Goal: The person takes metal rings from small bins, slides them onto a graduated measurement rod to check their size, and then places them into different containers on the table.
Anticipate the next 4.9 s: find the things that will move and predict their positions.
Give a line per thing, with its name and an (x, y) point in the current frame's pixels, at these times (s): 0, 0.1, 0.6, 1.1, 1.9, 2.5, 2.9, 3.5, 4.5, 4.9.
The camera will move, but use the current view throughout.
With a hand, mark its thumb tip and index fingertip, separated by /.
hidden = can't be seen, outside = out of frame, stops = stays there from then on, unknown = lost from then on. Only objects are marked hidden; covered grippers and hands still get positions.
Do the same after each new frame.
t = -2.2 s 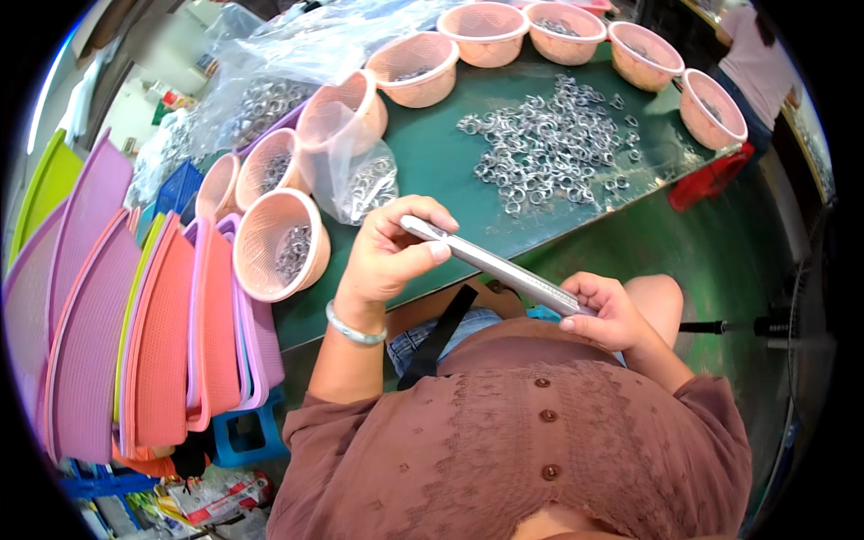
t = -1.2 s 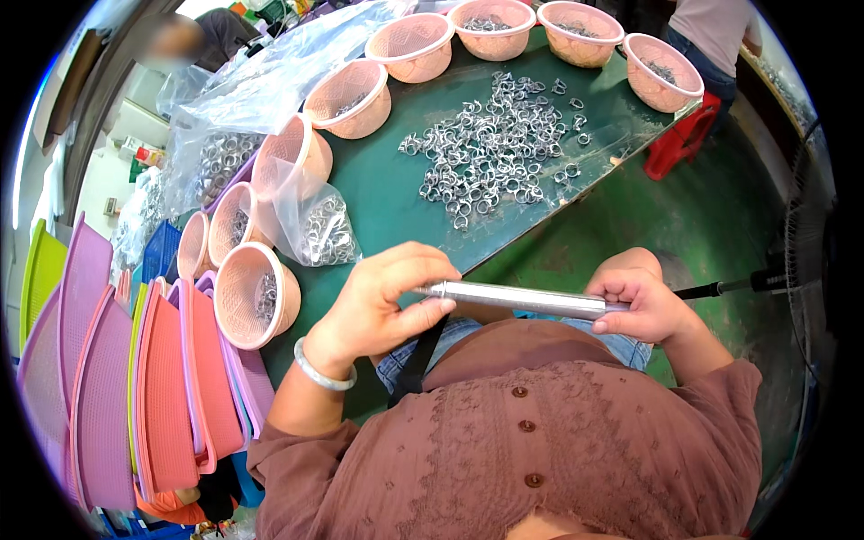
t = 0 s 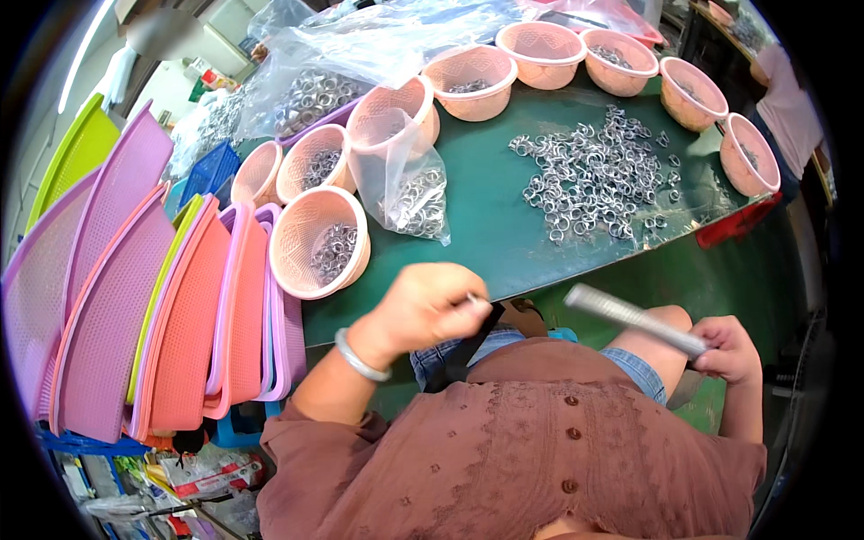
graduated metal ring-sizing rod: (643, 321) (661, 293) (615, 299) (611, 247) (600, 248) (557, 263) (548, 277) stops
silver metal ring: (473, 298) (465, 281) (430, 238) (466, 243) (405, 204) (452, 184) (493, 225) (498, 239) (472, 223) (493, 240)
left hand: (494, 318)/(492, 304) (472, 287)/(475, 280) (409, 237)/(452, 219) (452, 235)/(486, 228) (393, 201)/(415, 187) (447, 190)/(458, 167) (491, 238)/(500, 211) (496, 256)/(504, 226) (476, 239)/(482, 214) (492, 255)/(497, 228)
right hand: (696, 365)/(688, 349) (706, 352)/(696, 336) (668, 348)/(657, 337) (638, 320)/(626, 312) (625, 323)/(613, 316) (614, 331)/(604, 322) (604, 336)/(599, 325) (598, 337)/(598, 321) (594, 334)/(601, 312) (593, 330)/(599, 311)

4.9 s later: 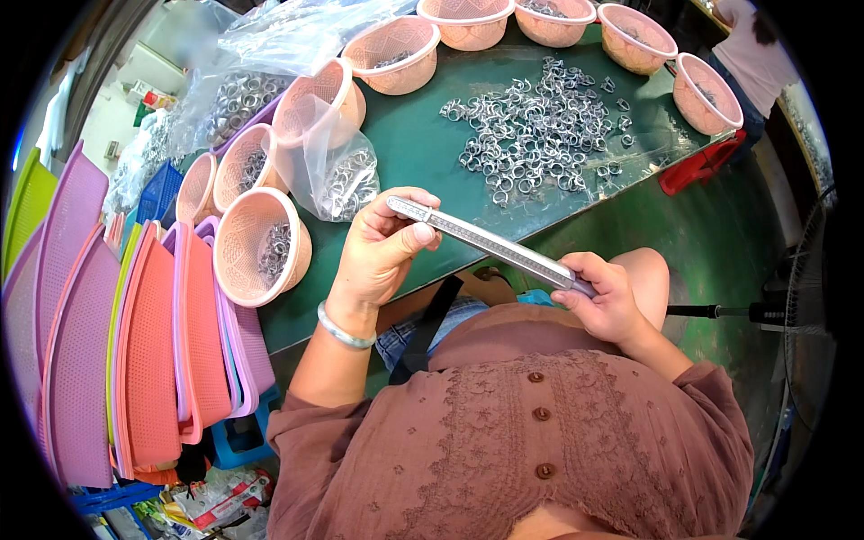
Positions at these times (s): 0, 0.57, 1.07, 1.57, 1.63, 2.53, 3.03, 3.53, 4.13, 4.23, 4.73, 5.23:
graduated metal ring-sizing rod: (491, 244) (491, 241) (520, 215) (667, 94) (693, 77) (515, 102) (452, 122) (470, 189) (458, 206) (455, 206) (451, 217) (454, 217)
silver metal ring: (428, 215) (412, 204) (357, 176) (356, 184) (349, 185) (289, 177) (294, 175) (299, 174) (296, 175) (301, 175) (309, 176) (318, 175)
left hand: (429, 230)/(431, 200) (419, 217)/(422, 193) (339, 182)/(364, 168) (339, 188)/(361, 169) (327, 191)/(350, 171) (277, 179)/(288, 158) (279, 188)/(294, 166) (287, 185)/(298, 174) (287, 188)/(294, 174) (291, 188)/(298, 169) (300, 186)/(306, 158) (308, 186)/(314, 159)
right hand: (557, 294)/(560, 273) (556, 299)/(560, 275) (573, 282)/(567, 267) (662, 328)/(606, 271) (699, 364)/(660, 306) unknown

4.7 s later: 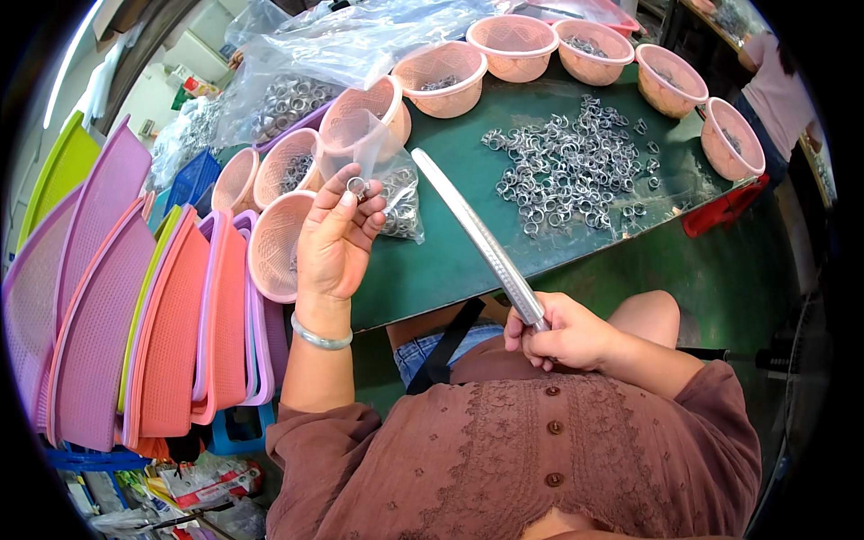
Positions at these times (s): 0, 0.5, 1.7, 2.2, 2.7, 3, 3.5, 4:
graduated metal ring-sizing rod: (485, 242) (487, 242) (489, 229) (503, 233) (539, 228) (557, 231) (576, 234) hidden
silver metal ring: (356, 186) (365, 187) (367, 193) (314, 180) hidden hidden hidden hidden
left hand: (347, 195)/(355, 169) (356, 196)/(363, 171) (357, 201)/(370, 179) (306, 185)/(316, 179) (262, 150)/(263, 144) (265, 162)/(260, 153) (267, 153)/(268, 143) (334, 196)/(330, 174)
right hand: (526, 347)/(518, 335) (526, 347)/(515, 336) (523, 329)/(513, 313) (532, 333)/(522, 318) (556, 333)/(548, 316) (566, 335)/(560, 318) (595, 327)/(591, 313) (604, 411)/(577, 403)

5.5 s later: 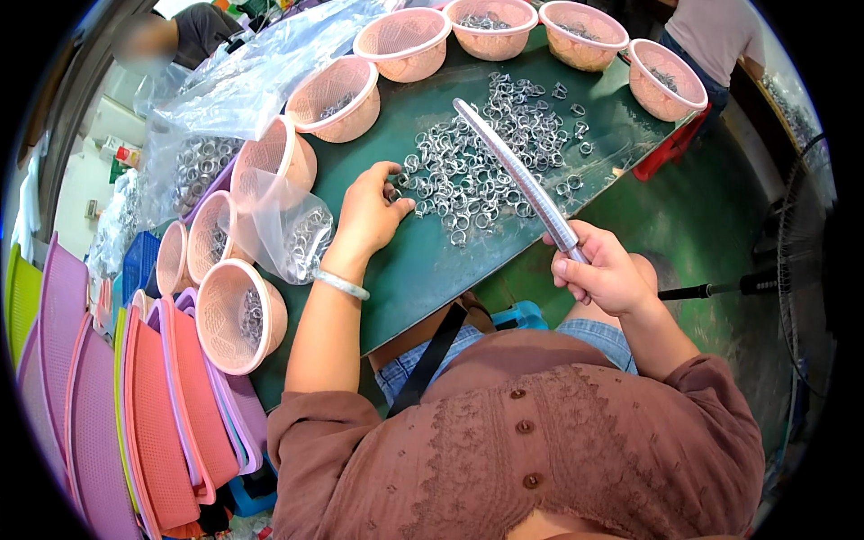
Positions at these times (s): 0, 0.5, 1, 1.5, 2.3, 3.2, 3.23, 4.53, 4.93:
graduated metal ring-sizing rod: (527, 182) (465, 235) (453, 234) (439, 236) (428, 249) (448, 243) (448, 242) (454, 231) (462, 232)
silver metal ring: (394, 193) (378, 182) (385, 192) (388, 205) (379, 229) (364, 217) (371, 217) (399, 210) (350, 183)
left hand: (406, 204)/(397, 172) (362, 188)/(378, 165) (381, 201)/(383, 160) (380, 213)/(395, 187) (371, 235)/(381, 208) (357, 228)/(367, 204) (364, 228)/(373, 204) (394, 219)/(402, 196) (345, 188)/(355, 174)
right hand: (559, 264)/(549, 245) (525, 304)/(510, 280) (512, 299)/(506, 279) (501, 300)/(491, 286) (494, 309)/(481, 293) (527, 288)/(524, 259) (531, 284)/(527, 255) (526, 275)/(516, 246) (535, 276)/(525, 245)

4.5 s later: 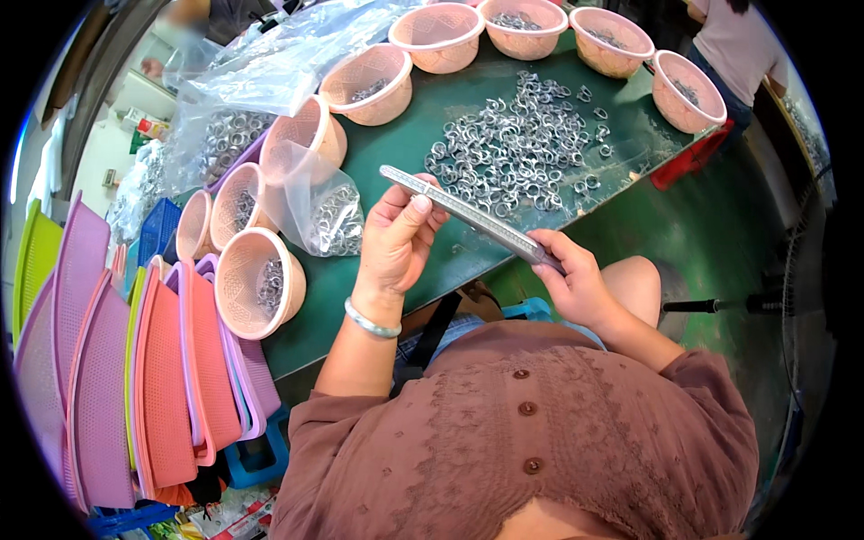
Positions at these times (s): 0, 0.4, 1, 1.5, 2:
graduated metal ring-sizing rod: (474, 217) (482, 219) (549, 178) (531, 191) (515, 205)
silver metal ring: (425, 192) (381, 162) hidden hidden hidden
silver metal ring: hidden hidden hidden (436, 150) (419, 168)
left hand: (420, 199)/(429, 180) (376, 166)/(386, 155) (391, 117)/(396, 100) (429, 147)/(432, 146) (410, 161)/(415, 160)
right hand: (539, 266)/(532, 237) (547, 267)/(540, 237) (585, 252)/(585, 222) (573, 257)/(571, 228) (562, 266)/(561, 239)

